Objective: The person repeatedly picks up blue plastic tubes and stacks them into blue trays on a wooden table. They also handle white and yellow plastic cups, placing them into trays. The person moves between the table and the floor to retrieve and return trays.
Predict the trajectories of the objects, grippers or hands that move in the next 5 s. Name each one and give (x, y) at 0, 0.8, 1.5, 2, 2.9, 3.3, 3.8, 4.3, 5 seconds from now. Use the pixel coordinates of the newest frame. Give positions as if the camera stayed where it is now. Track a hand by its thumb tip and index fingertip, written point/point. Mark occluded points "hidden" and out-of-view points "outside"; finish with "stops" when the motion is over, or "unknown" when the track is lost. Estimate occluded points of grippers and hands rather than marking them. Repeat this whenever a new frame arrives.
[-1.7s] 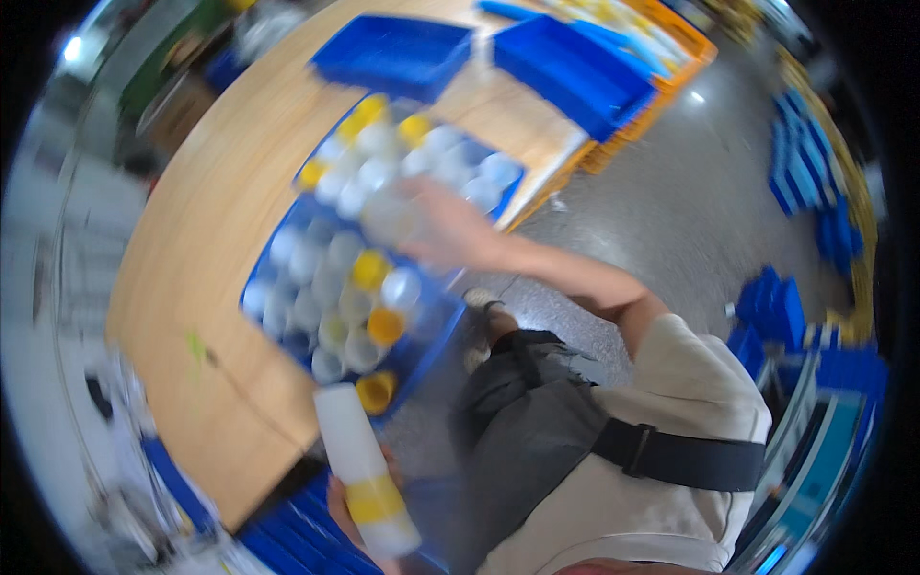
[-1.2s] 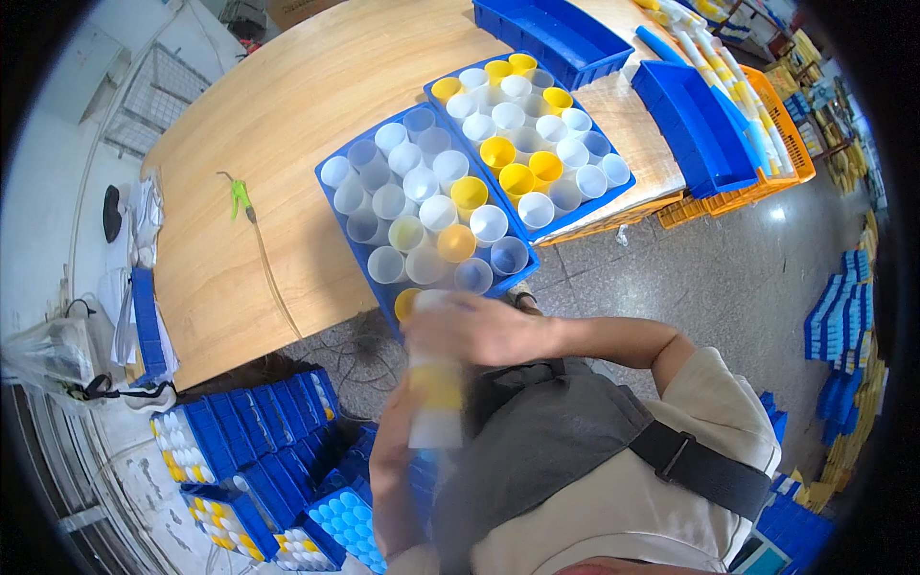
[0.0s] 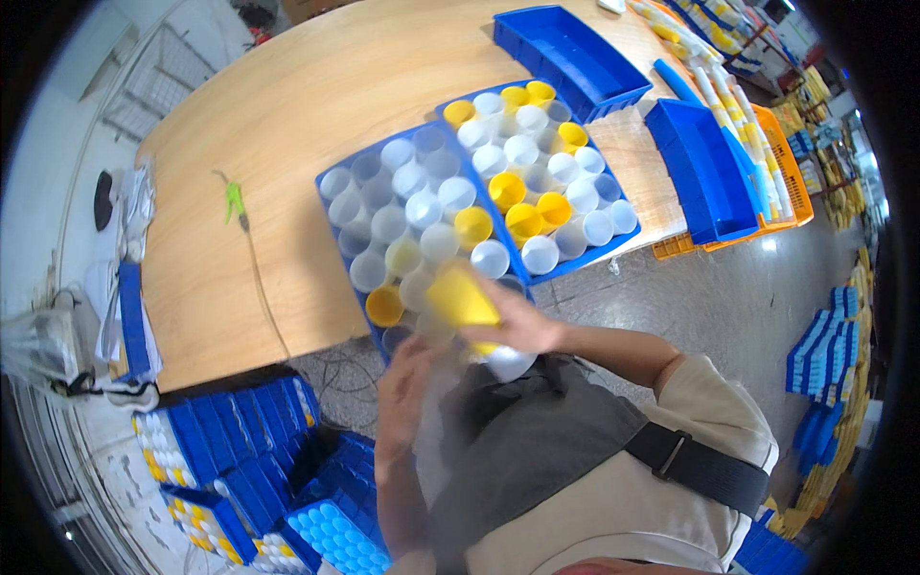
blue tray of mostly white cups: (417, 233) (464, 222) (513, 213) (470, 225) (146, 514) hidden hidden hidden hidden
blue tray of white and yellow cups: (539, 172) (551, 160) (587, 274) (525, 352) (173, 499) outside hidden hidden hidden
empty blue tray: (569, 60) (569, 60) (569, 60) (569, 60) (569, 60) (569, 60) (569, 60) (569, 60) (586, 74)
short stack of yellow and white cups: (477, 319) (678, 161) (678, 161) (678, 161) (678, 161) (678, 161) (678, 161) (678, 161) (660, 147)
left hand: (420, 366)/(420, 338) (402, 283)/(386, 280) (484, 230)/(460, 212) (454, 240)/(428, 239) (160, 511)/(168, 490) outside outside (770, 285)/(775, 279) (611, 117)/(599, 115)
right hand: (461, 332)/(462, 258) (568, 142)/(557, 139) (591, 149)/(571, 146) (568, 158)/(547, 151) (107, 370)/(113, 377) (228, 421)/(233, 423) (488, 573)/(494, 566) (719, 378)/(716, 373) (648, 168)/(650, 144)

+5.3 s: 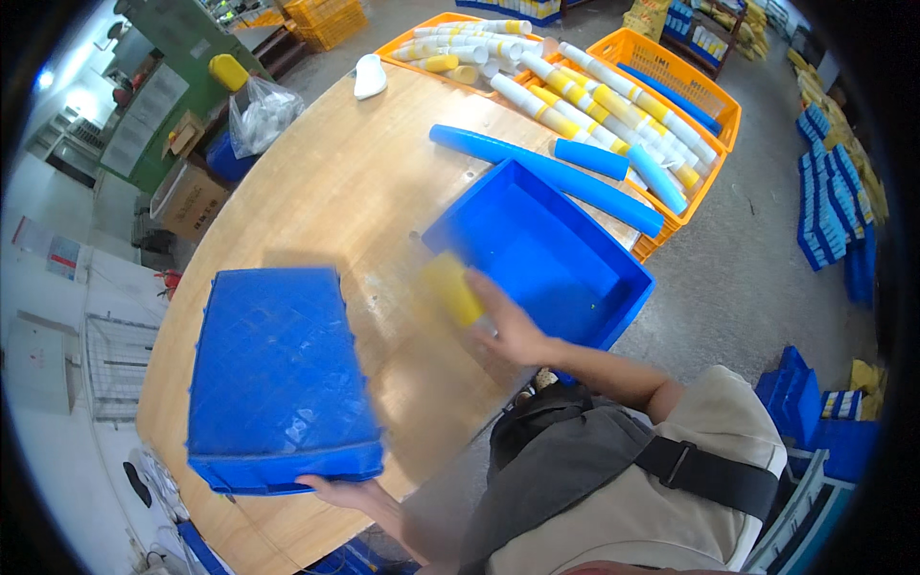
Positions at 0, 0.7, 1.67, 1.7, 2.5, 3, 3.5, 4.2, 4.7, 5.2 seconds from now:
empty blue tray: (280, 377) (423, 343) stops
short stack of yellow and white cups: (460, 295) (507, 241) hidden hidden hidden hidden hidden hidden hidden hidden
yellow plastic cup: hidden hidden hidden hidden (571, 160) (505, 265) (537, 252) (545, 195) stops
clear plastic cup: hidden hidden hidden hidden (569, 176) (528, 221) (530, 233) (504, 230) (515, 218) (529, 203)
clear plastic cup: hidden hidden hidden hidden hidden (496, 262) (454, 238) stops
long stack of white and yellow cups: (638, 101) (638, 101) (638, 101) (638, 101) (638, 101) (638, 101) (638, 101) (624, 100) (617, 110) (573, 354)
left hand: (296, 478)/(295, 451) (517, 283)/(501, 256) (463, 222)/(457, 208) (463, 217)/(455, 202) (535, 281)/(501, 283) (473, 297)/(467, 292) (507, 277)/(506, 271) (523, 219)/(507, 219) (543, 145)/(512, 144) (531, 280)/(555, 265)
right hand: (476, 326)/(474, 278) (518, 242)/(499, 250) (544, 197)/(526, 204) (562, 191)/(543, 196) (586, 184)/(569, 153) (546, 208)/(528, 196) (600, 153)/(599, 139) (680, 150)/(686, 133) (685, 167)/(682, 140) (567, 218)/(545, 227)

